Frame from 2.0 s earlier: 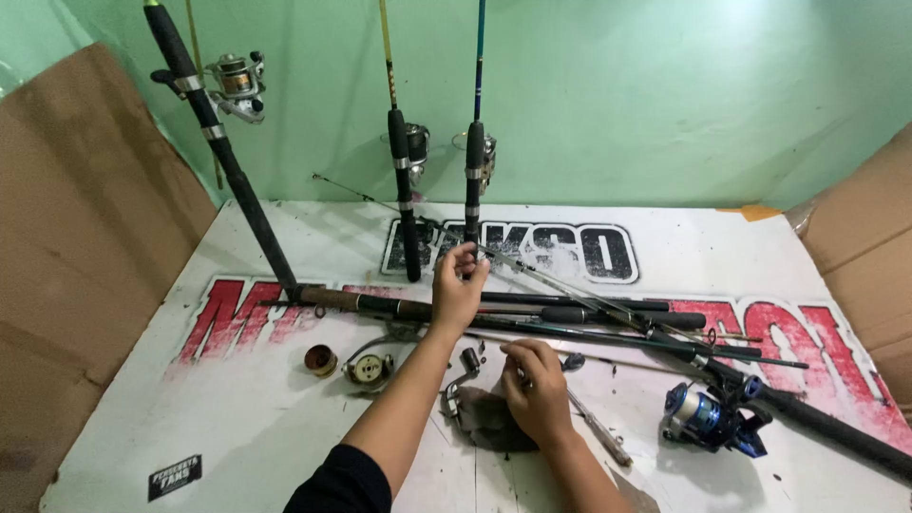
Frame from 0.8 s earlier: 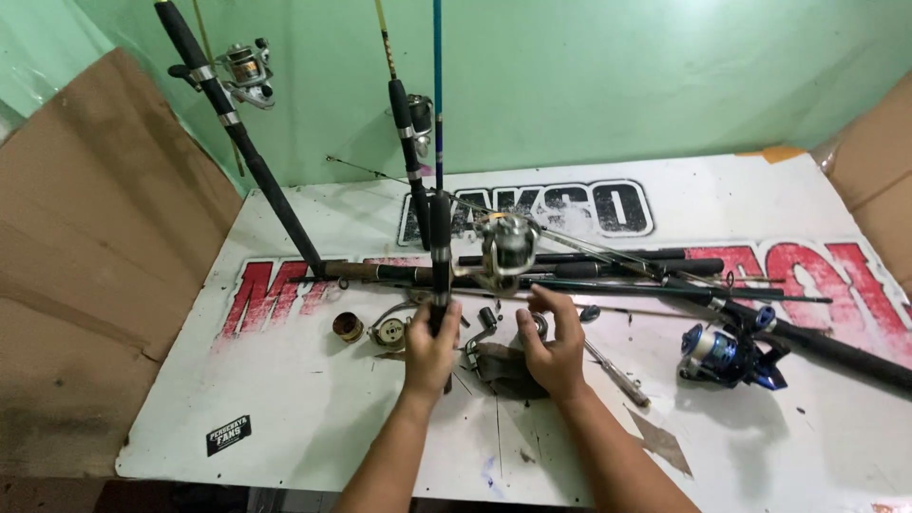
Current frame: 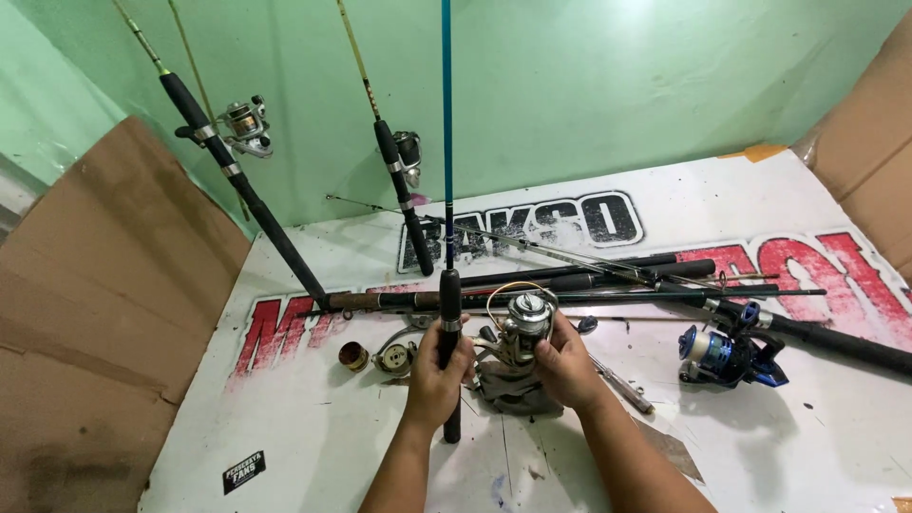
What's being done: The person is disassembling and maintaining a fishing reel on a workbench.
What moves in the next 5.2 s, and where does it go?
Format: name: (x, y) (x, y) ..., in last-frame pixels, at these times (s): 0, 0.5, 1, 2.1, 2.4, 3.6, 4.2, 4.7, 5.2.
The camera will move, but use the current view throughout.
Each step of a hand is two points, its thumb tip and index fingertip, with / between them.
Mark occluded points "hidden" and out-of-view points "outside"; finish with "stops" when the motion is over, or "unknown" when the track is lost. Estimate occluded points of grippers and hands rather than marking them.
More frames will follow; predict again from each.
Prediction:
blue fishing rod with silver spinning reel: (450, 292) (431, 300) (409, 301) (418, 300) (425, 313) (428, 323) (410, 312) stops
left hand: (468, 341)/(469, 318) (454, 342)/(458, 342) (432, 331)/(443, 346) (445, 337)/(450, 342) (448, 341)/(452, 352) (455, 348)/(457, 355) (441, 335)/(444, 334) (447, 338)/(447, 339) (450, 338)/(449, 336)
right hand: (540, 346)/(522, 305) (541, 337)/(529, 316) (514, 347)/(514, 348) (523, 335)/(519, 313) (503, 361)/(520, 302) (517, 368)/(528, 307) (542, 361)/(537, 353) (509, 357)/(516, 306) (505, 353)/(518, 296)

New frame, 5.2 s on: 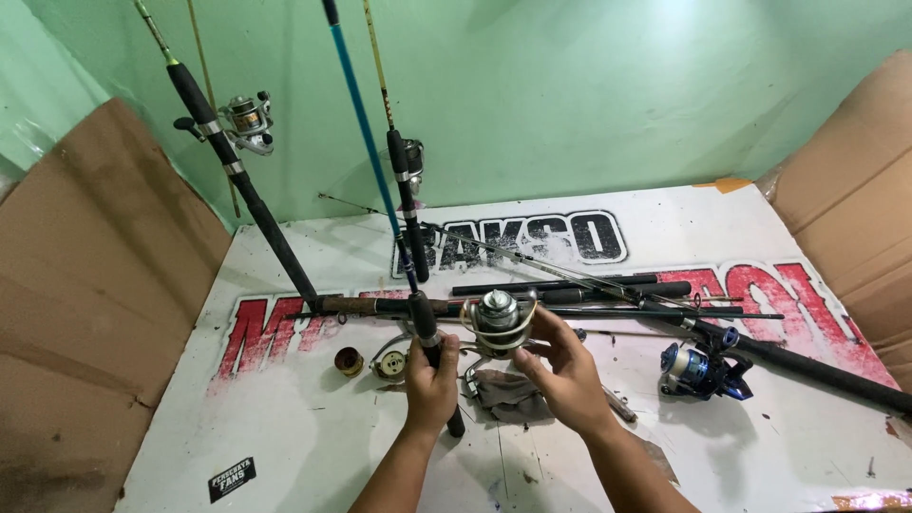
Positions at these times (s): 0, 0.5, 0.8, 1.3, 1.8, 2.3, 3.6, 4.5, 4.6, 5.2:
right hand: (513, 360)/(524, 305) (515, 360)/(531, 308) (511, 364)/(520, 313) (532, 347)/(530, 317) (527, 353)/(544, 325) (541, 374)/(535, 395) (515, 360)/(537, 311) (511, 353)/(519, 314) (515, 352)/(521, 319) (528, 348)/(531, 321)

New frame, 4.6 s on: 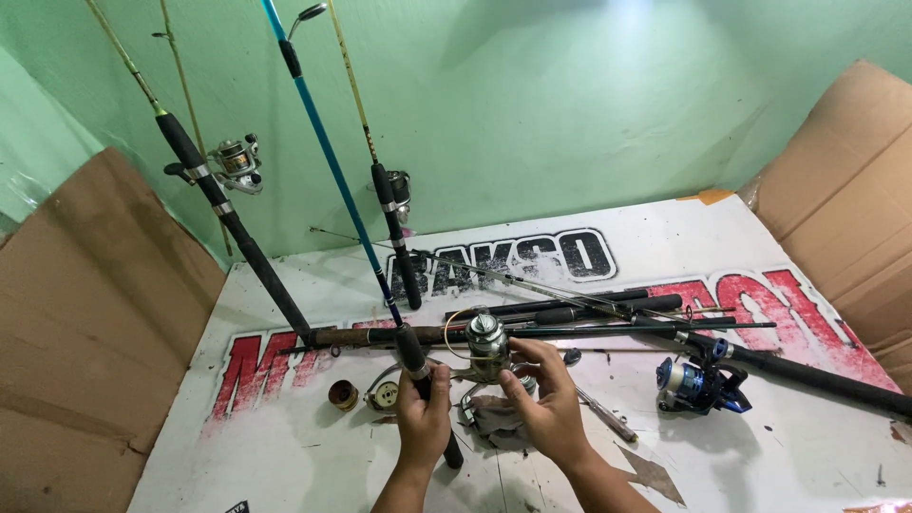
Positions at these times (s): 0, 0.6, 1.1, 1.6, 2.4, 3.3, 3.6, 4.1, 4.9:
blue fishing rod with silver spinning reel: (410, 349) (414, 352) (409, 354) (417, 361) (427, 369) (433, 350) (431, 359) (442, 369) (430, 368)
left hand: (444, 371)/(444, 377) (449, 375)/(447, 377) (444, 372)/(442, 370) (448, 376)/(459, 377) (469, 378)/(467, 390) (453, 341)/(458, 352) (454, 353)/(457, 364) (475, 372)/(467, 368) (459, 366)/(455, 368)
right hand: (501, 377)/(506, 344) (515, 372)/(517, 345) (493, 396)/(498, 380) (469, 437)/(461, 407) (465, 436)/(465, 431) (464, 431)/(457, 411) (464, 434)/(462, 420) (472, 429)/(467, 415) (470, 436)/(464, 422)

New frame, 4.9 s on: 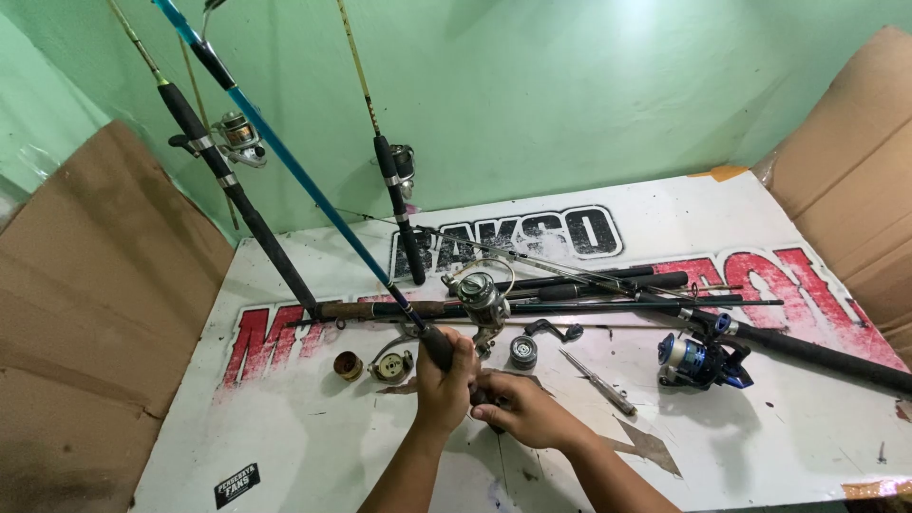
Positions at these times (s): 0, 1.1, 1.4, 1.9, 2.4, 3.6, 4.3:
blue fishing rod with silver spinning reel: (436, 346) (412, 297) (433, 323) (434, 337) stops
left hand: (464, 344)/(461, 346) (423, 293)/(440, 315) (457, 322)/(457, 340) (463, 330)/(464, 345) (456, 327)/(454, 348) (461, 335)/(454, 353) (465, 337)/(459, 350)
right hand: (475, 413)/(470, 400) (468, 400)/(469, 377) (467, 395)/(469, 390) (464, 407)/(469, 407) (464, 405)/(466, 397) (472, 405)/(463, 395) (470, 406)/(462, 389)

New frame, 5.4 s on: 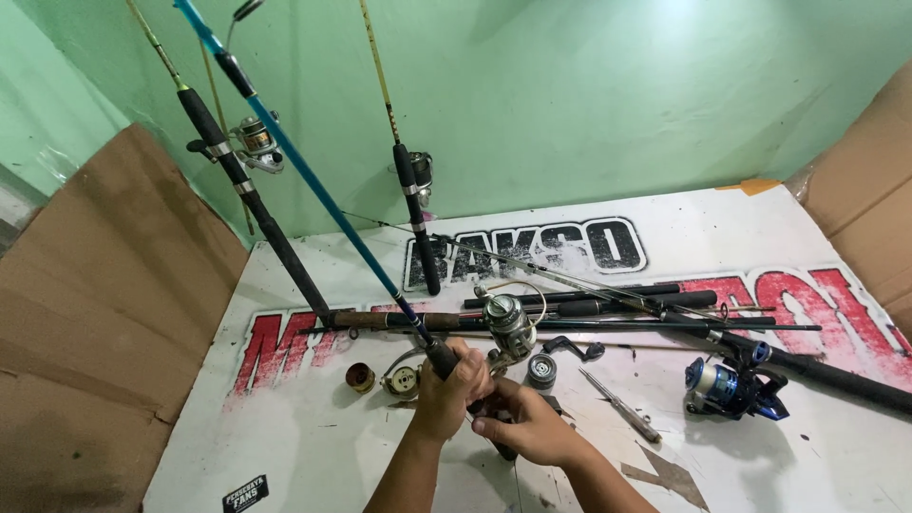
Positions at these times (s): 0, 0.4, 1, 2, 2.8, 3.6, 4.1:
right hand: (478, 426)/(472, 408) (479, 423)/(473, 410) (472, 428)/(477, 400) (490, 412)/(483, 383) (527, 372)/(516, 335) (471, 412)/(463, 407) (471, 424)/(469, 412)

